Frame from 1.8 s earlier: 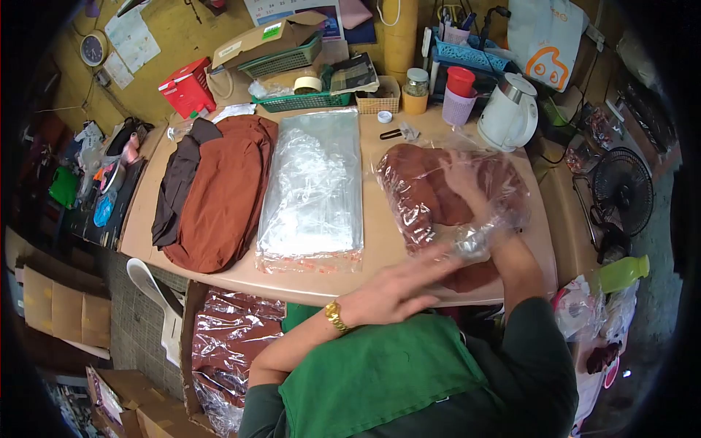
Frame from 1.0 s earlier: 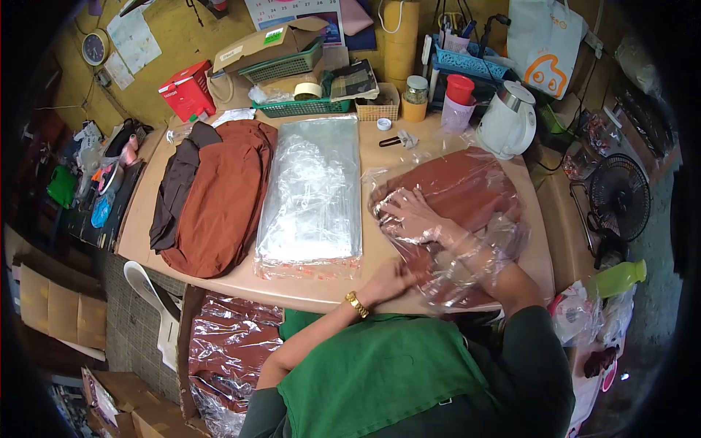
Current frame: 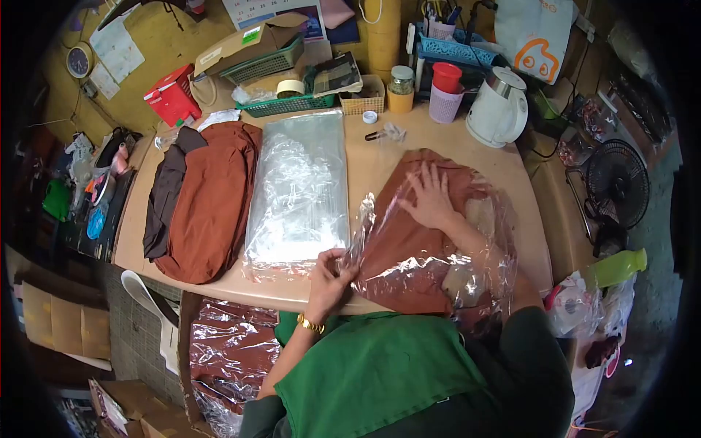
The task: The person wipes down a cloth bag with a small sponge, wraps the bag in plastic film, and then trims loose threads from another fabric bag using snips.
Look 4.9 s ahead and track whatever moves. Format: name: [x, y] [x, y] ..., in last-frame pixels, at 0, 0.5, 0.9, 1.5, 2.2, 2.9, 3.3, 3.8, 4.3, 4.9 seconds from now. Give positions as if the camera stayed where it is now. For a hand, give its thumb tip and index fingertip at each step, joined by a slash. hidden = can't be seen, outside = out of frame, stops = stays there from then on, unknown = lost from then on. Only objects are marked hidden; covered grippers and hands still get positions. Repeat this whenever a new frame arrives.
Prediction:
rust-brown cloth shoulder bag: [416, 230] [403, 225] [404, 222] [416, 210] [372, 220] [306, 226] [310, 234] [330, 233] [338, 230] [328, 234]
clear plastic packaging bag: [433, 239] [416, 233] [434, 226] [434, 226] [388, 230] [338, 239] [349, 242] [346, 238] [354, 235] [345, 237]
left hand: [354, 271]/[339, 253] [463, 249]/[460, 176] [533, 298]/[544, 283] [335, 216]/[327, 212] [309, 234]/[285, 216] [270, 284]/[239, 263] [306, 242]/[279, 217] [317, 248]/[290, 221] stops
right hand: [401, 201]/[411, 172] [355, 216]/[354, 180] [374, 203]/[371, 169] [358, 244]/[342, 216] [461, 316]/[436, 273] [470, 253]/[467, 255] [411, 246]/[404, 236] [429, 203]/[439, 191] [423, 182]/[408, 190] [413, 208]/[392, 215]

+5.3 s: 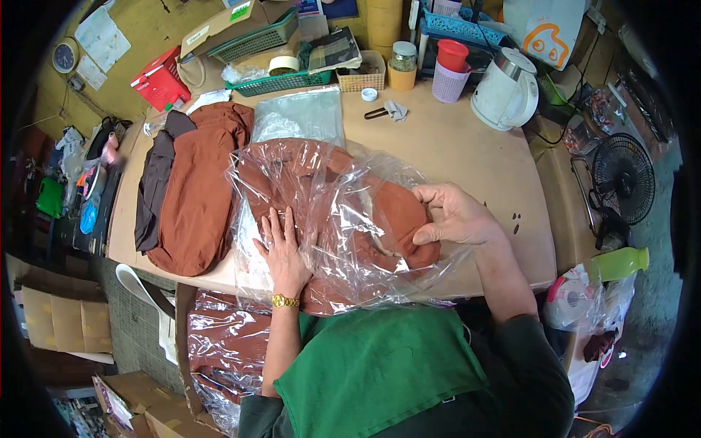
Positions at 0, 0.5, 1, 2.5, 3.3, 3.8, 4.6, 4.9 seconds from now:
rust-brown cloth shoulder bag: [323, 222] [325, 221] [337, 212] [334, 218] [401, 184] [393, 169] [404, 217] [392, 219]
clear plastic packaging bag: [340, 227] [342, 224] [343, 209] [340, 220] [438, 203] [432, 193] [427, 223] [428, 229]
right hand: [413, 225]/[399, 222] [413, 210]/[406, 182] [432, 147]/[447, 127] [398, 231]/[394, 227] [388, 188]/[397, 154] [385, 160]/[398, 128] [373, 176]/[377, 142] [429, 244]/[417, 221]

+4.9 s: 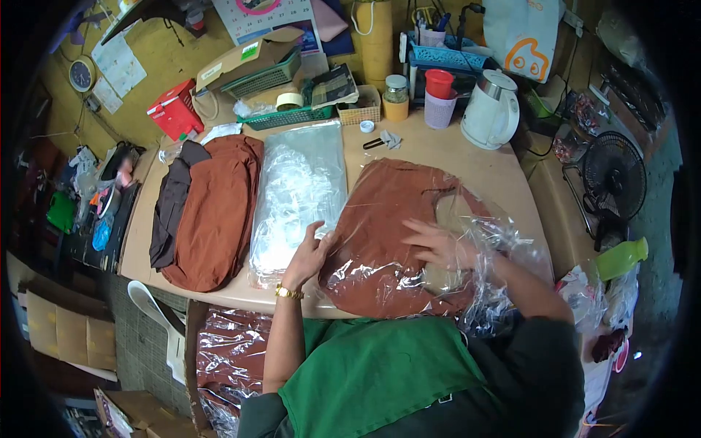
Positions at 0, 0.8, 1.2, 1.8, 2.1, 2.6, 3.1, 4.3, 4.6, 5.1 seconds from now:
rust-brown cloth shoulder bag: [389, 235] [313, 221] [316, 253] [321, 248] [321, 248] [321, 248] [321, 248] [306, 220] [323, 230] [323, 230]
clear plastic packaging bag: [422, 243] [372, 211] [369, 242] [366, 236] [364, 233] [391, 233] [359, 242] [367, 195] [363, 222] [371, 222]
left hand: [332, 236]/[321, 222] [245, 250]/[246, 244] [260, 257]/[242, 232] unknown
right hand: [423, 257]/[412, 236] [489, 194]/[489, 198] [483, 193]/[481, 189] [491, 173]/[488, 162] [463, 214]/[468, 214] [393, 229]/[400, 186] [466, 182]/[479, 183] [522, 50]/[527, 37] [481, 212]/[482, 195] [487, 219]/[482, 205]

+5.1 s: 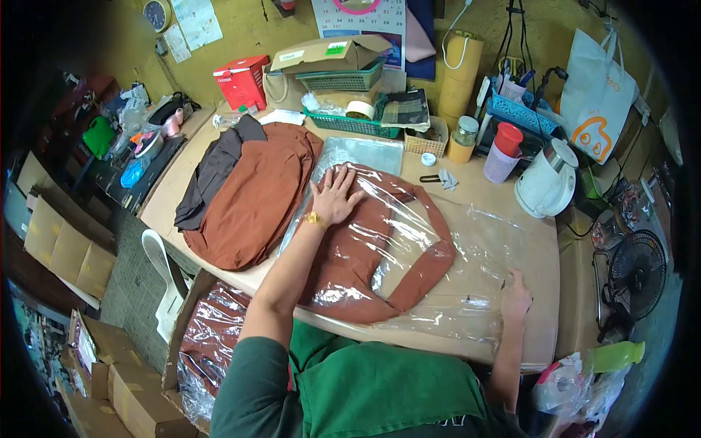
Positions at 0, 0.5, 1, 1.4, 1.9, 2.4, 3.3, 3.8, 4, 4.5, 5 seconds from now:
clear plastic packaging bag: [405, 254] [398, 258] [410, 272] [419, 270] [417, 260] [412, 255] [397, 273] stops
left hand: [362, 195]/[352, 170] [341, 248]/[328, 221] [468, 251]/[482, 234] [473, 249]/[481, 222] [381, 179]/[372, 171] [328, 147]/[329, 133] [468, 262]/[482, 206] [448, 274]/[458, 273] [436, 270]/[448, 261] [445, 266]/[449, 264] [442, 272]/[448, 270]
right hand: [513, 285]/[513, 270] [514, 286]/[512, 271] [486, 254]/[483, 253] [499, 243]/[496, 235] [516, 281]/[518, 270] [547, 273]/[549, 264] [461, 248]/[461, 245] [479, 252]/[483, 243] [463, 241]/[468, 232] [472, 255]/[445, 236] [463, 248]/[460, 230]

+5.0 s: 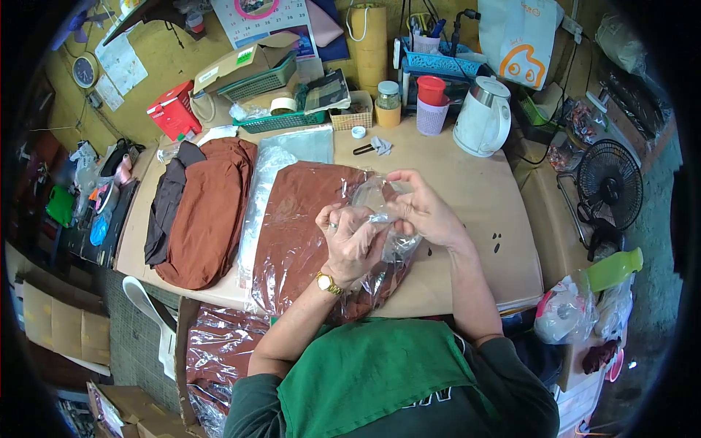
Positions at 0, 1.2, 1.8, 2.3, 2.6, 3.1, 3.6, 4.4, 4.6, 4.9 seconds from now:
clear plastic packaging bag: [334, 241] [327, 242] [328, 239] [328, 241] [328, 240] [326, 242] [330, 241] [363, 229] stops
left hand: [381, 228]/[383, 225] [392, 238]/[389, 230] [385, 232]/[381, 238] [388, 238]/[387, 231] [392, 244]/[391, 231] [387, 242]/[380, 230] [399, 253]/[402, 220] [342, 238]/[324, 215] stops
right hand: [391, 199]/[387, 184] [401, 202]/[400, 206] [400, 228]/[397, 225] [395, 221]/[396, 217] [394, 230]/[392, 220] [400, 231]/[397, 224] [403, 229]/[399, 234] [421, 239]/[425, 237] [435, 226]/[444, 216] [436, 232]/[442, 220]

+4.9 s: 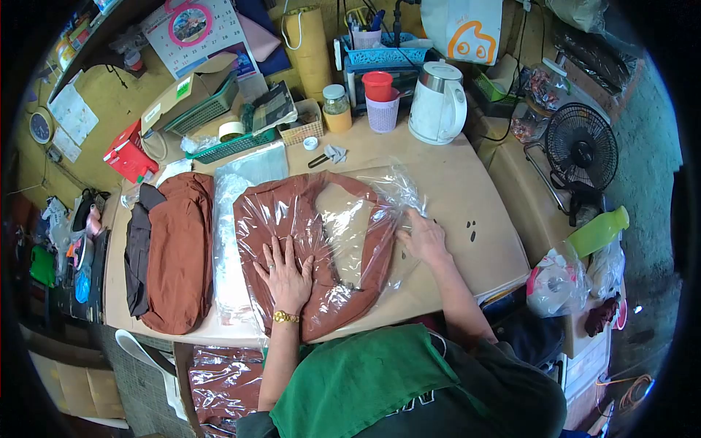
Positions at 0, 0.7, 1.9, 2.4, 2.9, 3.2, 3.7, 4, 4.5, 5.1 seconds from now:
rust-brown cloth shoulder bag: [303, 252] [303, 252] [303, 252] [303, 252] [373, 177] [394, 220] [395, 229] stops
clear plastic packaging bag: [329, 246] hidden [331, 245] [332, 244] [321, 141] [367, 228] [358, 239] [353, 237] [351, 245] [358, 238]
right hand: [406, 234]/[410, 220] [434, 190]/[439, 186] [436, 218]/[444, 213] [433, 211]/[429, 202] [473, 222]/[435, 218] [460, 231]/[465, 208] [407, 218]/[410, 196] [369, 183]/[376, 161] unknown

